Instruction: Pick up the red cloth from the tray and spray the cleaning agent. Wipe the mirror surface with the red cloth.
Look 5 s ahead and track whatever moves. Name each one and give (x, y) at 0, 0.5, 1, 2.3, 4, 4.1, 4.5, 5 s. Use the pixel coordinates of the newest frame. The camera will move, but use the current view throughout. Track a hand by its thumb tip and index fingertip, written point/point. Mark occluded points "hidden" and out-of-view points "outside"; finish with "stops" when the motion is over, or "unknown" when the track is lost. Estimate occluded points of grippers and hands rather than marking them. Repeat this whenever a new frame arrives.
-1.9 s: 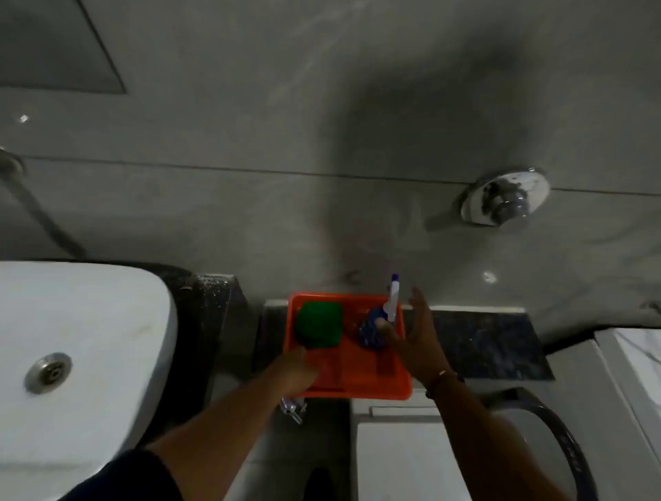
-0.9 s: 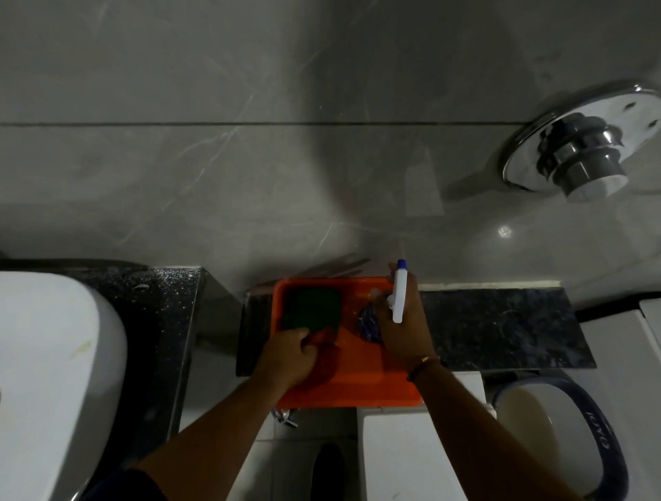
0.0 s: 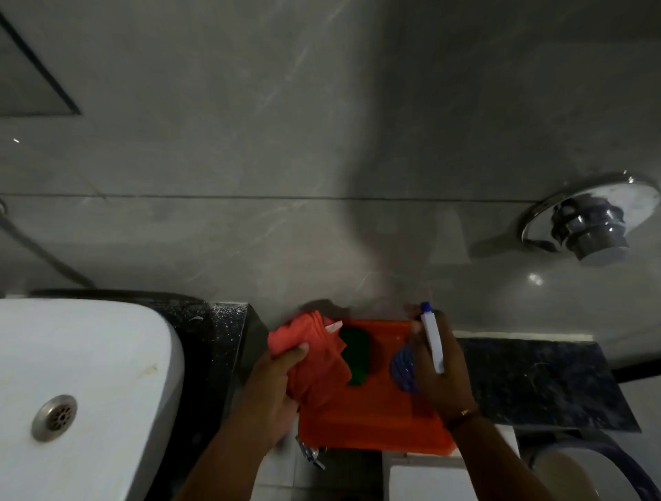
red cloth: (313, 357) (232, 312) (209, 317) (214, 300) hidden outside hidden hidden
blue spray bottle with white nozzle: (412, 362) (304, 480) outside outside hidden hidden hidden hidden
left hand: (304, 342)/(313, 329) (120, 286)/(222, 275) (61, 310)/(177, 290) (61, 298)/(161, 276) unknown
right hand: (416, 325)/(410, 323) (176, 319)/(246, 382) (23, 414)/(213, 431) (137, 400)/outside unknown

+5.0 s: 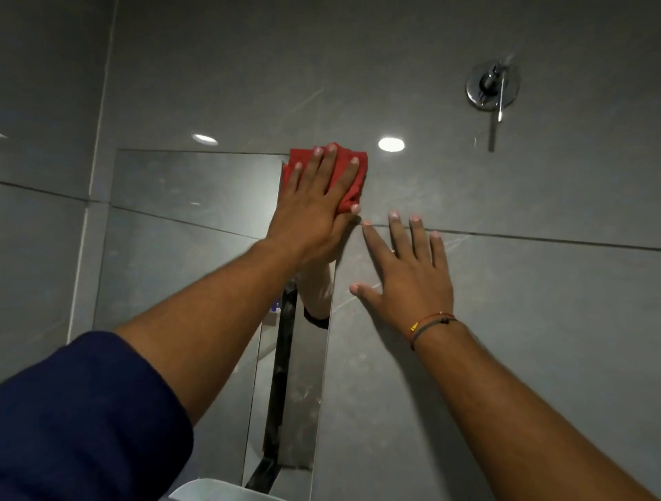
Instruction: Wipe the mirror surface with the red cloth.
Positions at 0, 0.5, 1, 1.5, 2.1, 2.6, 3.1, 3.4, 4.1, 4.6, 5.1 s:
red cloth: (328, 176) (324, 173) (194, 155) (159, 207) (266, 205) (121, 251) (325, 295) (246, 254) (296, 315) (172, 283) (205, 358)
left hand: (353, 202)/(341, 155) (348, 202)/(348, 158) (194, 165)/(191, 137) (178, 193)/(158, 178) (276, 233)/(289, 196) (134, 244)/(115, 228) (339, 331)/(353, 291) (230, 275)/(242, 239) (331, 318)/(304, 284) (166, 303)/(172, 268) (214, 353)/(185, 341)
right hand: (350, 281)/(372, 216) (350, 281)/(374, 217) (347, 282)/(370, 219) (348, 281)/(369, 220) (353, 286)/(391, 223) (350, 283)/(379, 221) (375, 283)/(384, 225) (378, 286)/(382, 228) (374, 282)/(380, 226) (378, 286)/(381, 234) (376, 285)/(379, 232)

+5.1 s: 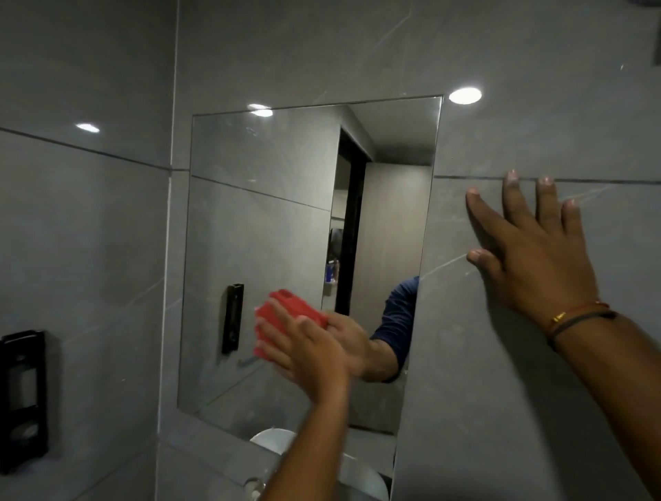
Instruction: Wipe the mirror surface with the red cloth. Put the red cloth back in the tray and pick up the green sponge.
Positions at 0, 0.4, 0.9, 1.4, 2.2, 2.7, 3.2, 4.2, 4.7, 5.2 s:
red cloth: (287, 322) (368, 377) (187, 324) (387, 397) (197, 381) (386, 466) outside outside outside outside
left hand: (296, 318)/(267, 305) (352, 416)/(386, 396) (194, 334)/(178, 316) (420, 429)/(416, 380) (215, 379)/(183, 375) (411, 490)/(374, 441) outside outside outside outside
right hand: (475, 250)/(481, 187) (452, 268)/(474, 189) (443, 265)/(472, 193) (453, 267)/(469, 200) (453, 267)/(469, 205) (460, 267)/(466, 207) (630, 436)/(643, 356) outside outside outside

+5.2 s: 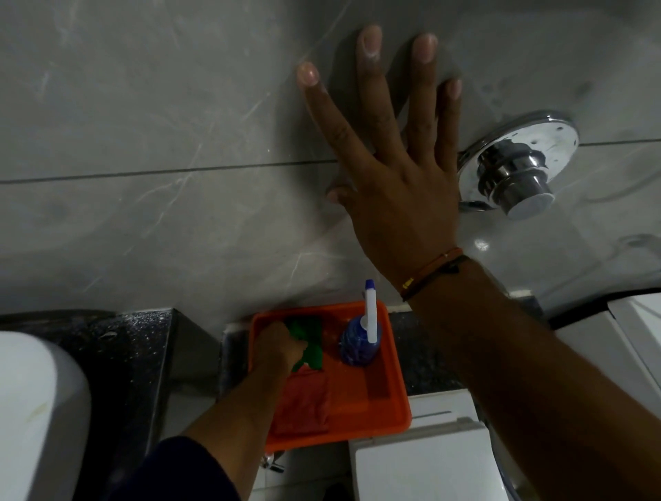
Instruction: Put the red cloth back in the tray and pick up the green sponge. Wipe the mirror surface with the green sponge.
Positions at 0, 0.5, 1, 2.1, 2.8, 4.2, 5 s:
green sponge: (304, 342) (204, 336) hidden hidden hidden hidden hidden
left hand: (305, 338)/(289, 331) (171, 332)/(177, 311) unknown
right hand: (349, 168)/(329, 77) (270, 123)/outside unknown

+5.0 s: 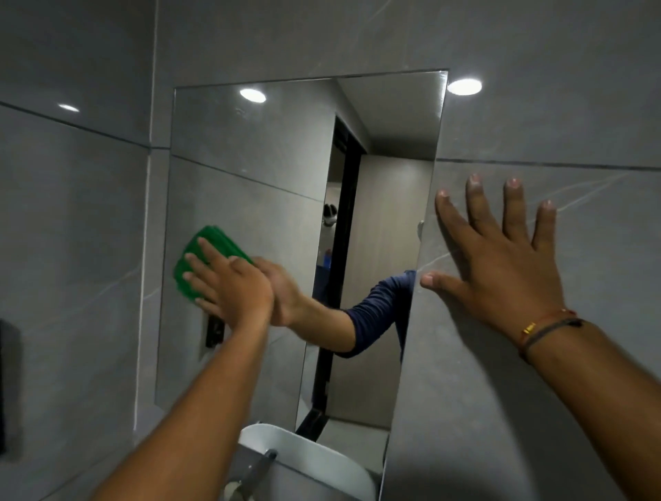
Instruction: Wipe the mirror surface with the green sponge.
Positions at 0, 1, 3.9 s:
green sponge: (210, 264) (165, 302) hidden
left hand: (228, 262)/(196, 244) (180, 308)/(155, 290) unknown

